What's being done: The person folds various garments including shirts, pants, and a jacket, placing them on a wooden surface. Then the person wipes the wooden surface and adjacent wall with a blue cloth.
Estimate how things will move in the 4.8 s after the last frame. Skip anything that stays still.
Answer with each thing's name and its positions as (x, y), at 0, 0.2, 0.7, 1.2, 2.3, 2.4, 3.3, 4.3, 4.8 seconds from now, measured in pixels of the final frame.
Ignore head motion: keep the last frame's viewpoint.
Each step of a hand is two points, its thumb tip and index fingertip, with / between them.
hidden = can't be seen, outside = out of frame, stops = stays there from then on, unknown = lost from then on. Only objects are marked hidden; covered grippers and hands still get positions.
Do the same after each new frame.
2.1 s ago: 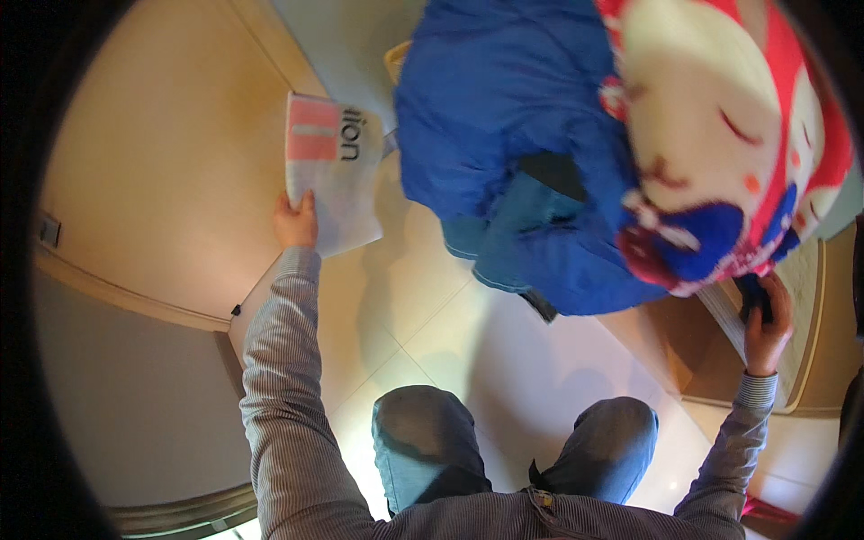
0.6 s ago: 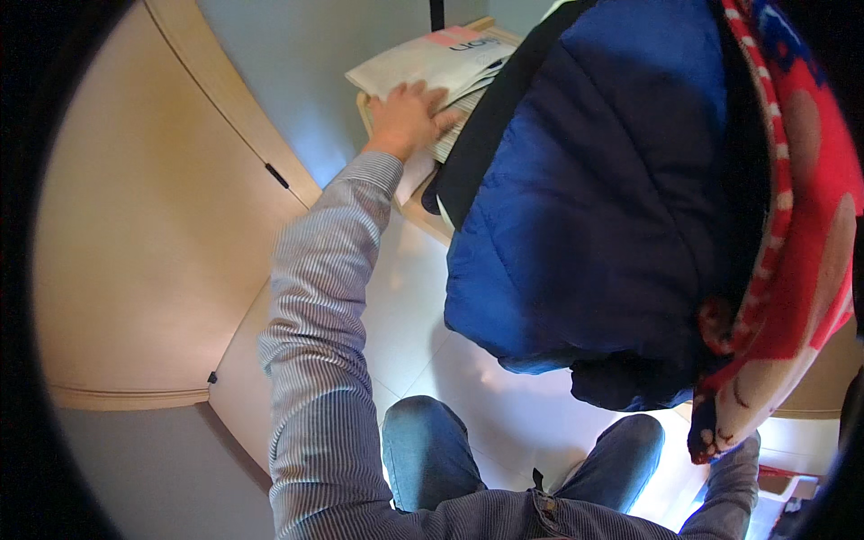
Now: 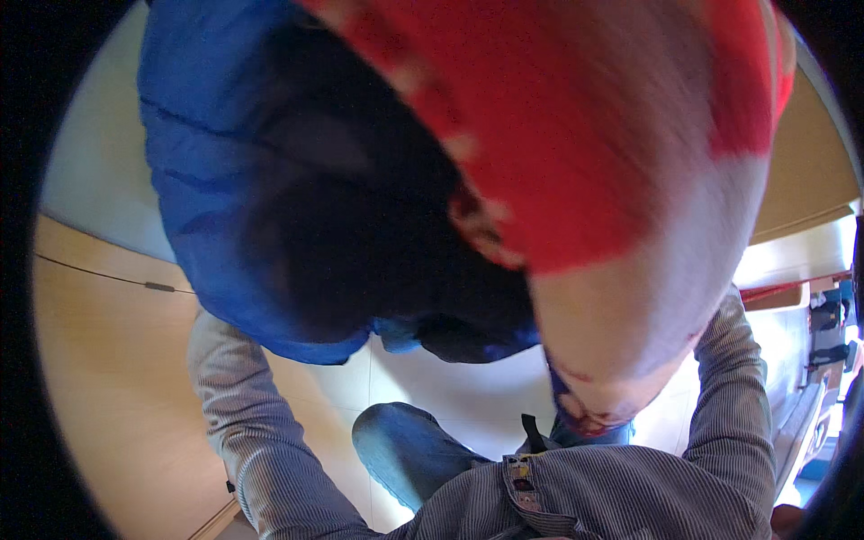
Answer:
blue cleaning cloth: hidden hidden (592, 182) (648, 202) (791, 215) (785, 222) (781, 252) (741, 288) (788, 273)
light wooden cabinet door: (790, 252) (790, 252) (790, 252) (790, 252) (790, 252) (790, 252) (751, 191) (738, 181) (739, 179)
left hand: (191, 188)/(185, 176) (153, 239)/(148, 226) (459, 399)/(471, 390) (561, 218)/(577, 169) (755, 208)/(753, 145) (769, 205)/(764, 141) (779, 173)/(741, 110) (797, 188)/(779, 125) (796, 187)/(782, 134)
right hand: (622, 198)/(634, 172) (626, 197)/(625, 182) (634, 225)/(616, 213) (660, 253)/(651, 242) (747, 239)/(763, 224) (740, 240)/(755, 226) (769, 258)/(780, 258) (746, 285)/(743, 285) (791, 277)/(795, 277)

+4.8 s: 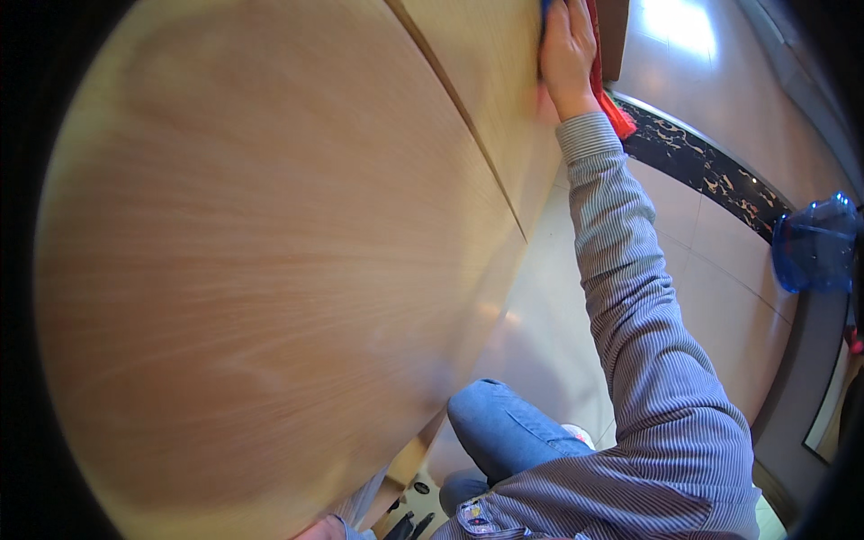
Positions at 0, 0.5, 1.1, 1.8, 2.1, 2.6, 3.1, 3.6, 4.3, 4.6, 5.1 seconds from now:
blue cleaning cloth: (547, 16) (505, 302) (446, 20) (122, 468) hidden outside (566, 93) (191, 128) hidden (112, 468) (235, 400)
light wooden cabinet door: (297, 256) (319, 281) (258, 315) (347, 407) (294, 300) (300, 304) (283, 316) (281, 357) (269, 292) (320, 443) (271, 438)
left hand: outside/(204, 513) outside/(202, 525) outside/(228, 496) (278, 521)/(235, 475) (285, 527)/(238, 468) (287, 538)/(242, 487) (287, 535)/(239, 480) (280, 526)/(238, 470) (278, 521)/(228, 473) (277, 518)/(231, 468) (281, 491)/(234, 469)
right hand: (556, 14)/outside (511, 285)/(509, 283) (422, 142)/(444, 45) (228, 470)/(180, 498) unknown

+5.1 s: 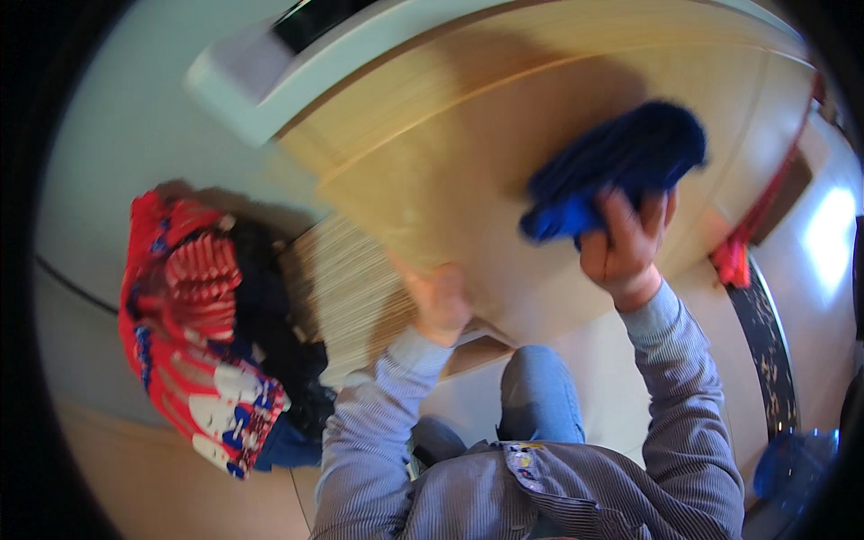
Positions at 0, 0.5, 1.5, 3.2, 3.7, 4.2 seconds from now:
blue cleaning cloth: (614, 165) (549, 271) (394, 280) hidden (431, 316) (477, 522)
light wooden cabinet door: (506, 216) (554, 193) (660, 210) stops
left hand: (449, 258)/(396, 217) (493, 282)/(443, 218) (361, 412)/(355, 401) (468, 506)/(471, 497) outside (314, 526)/(323, 511)
right hand: (602, 208)/(602, 184) (523, 295)/(512, 296) (406, 293)/(397, 276) unknown

